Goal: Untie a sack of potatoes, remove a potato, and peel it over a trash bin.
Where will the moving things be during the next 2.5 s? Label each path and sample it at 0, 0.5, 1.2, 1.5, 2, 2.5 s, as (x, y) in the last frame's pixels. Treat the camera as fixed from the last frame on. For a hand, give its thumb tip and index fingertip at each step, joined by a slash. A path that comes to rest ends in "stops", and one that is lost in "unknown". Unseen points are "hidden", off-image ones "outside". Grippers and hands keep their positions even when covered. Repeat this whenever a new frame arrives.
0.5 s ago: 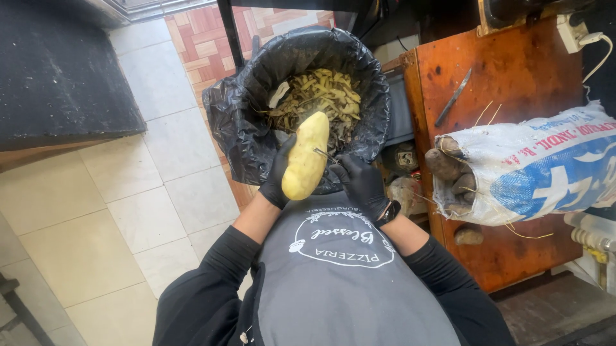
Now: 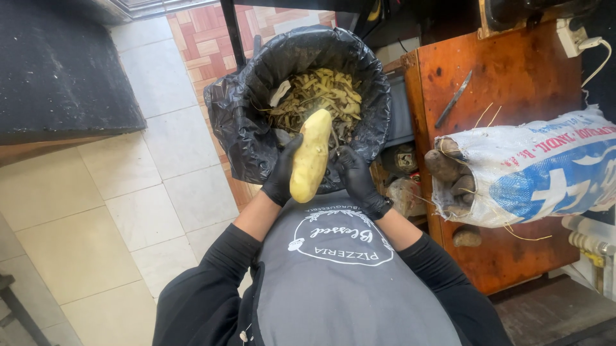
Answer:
metal vegetable peeler: (335, 146) (321, 138) (335, 131) (328, 140) (343, 135) (324, 157)
left hand: (305, 137)/(318, 140) (315, 140)/(305, 121) (315, 140)/(315, 122) (318, 146)/(319, 131) (309, 147)/(317, 141) (301, 142)/(310, 138)
right hand: (336, 159)/(333, 154) (324, 154)/(326, 148) (326, 152)/(333, 148) (334, 155)/(338, 142) (338, 136)/(342, 128) (336, 167)/(336, 154)

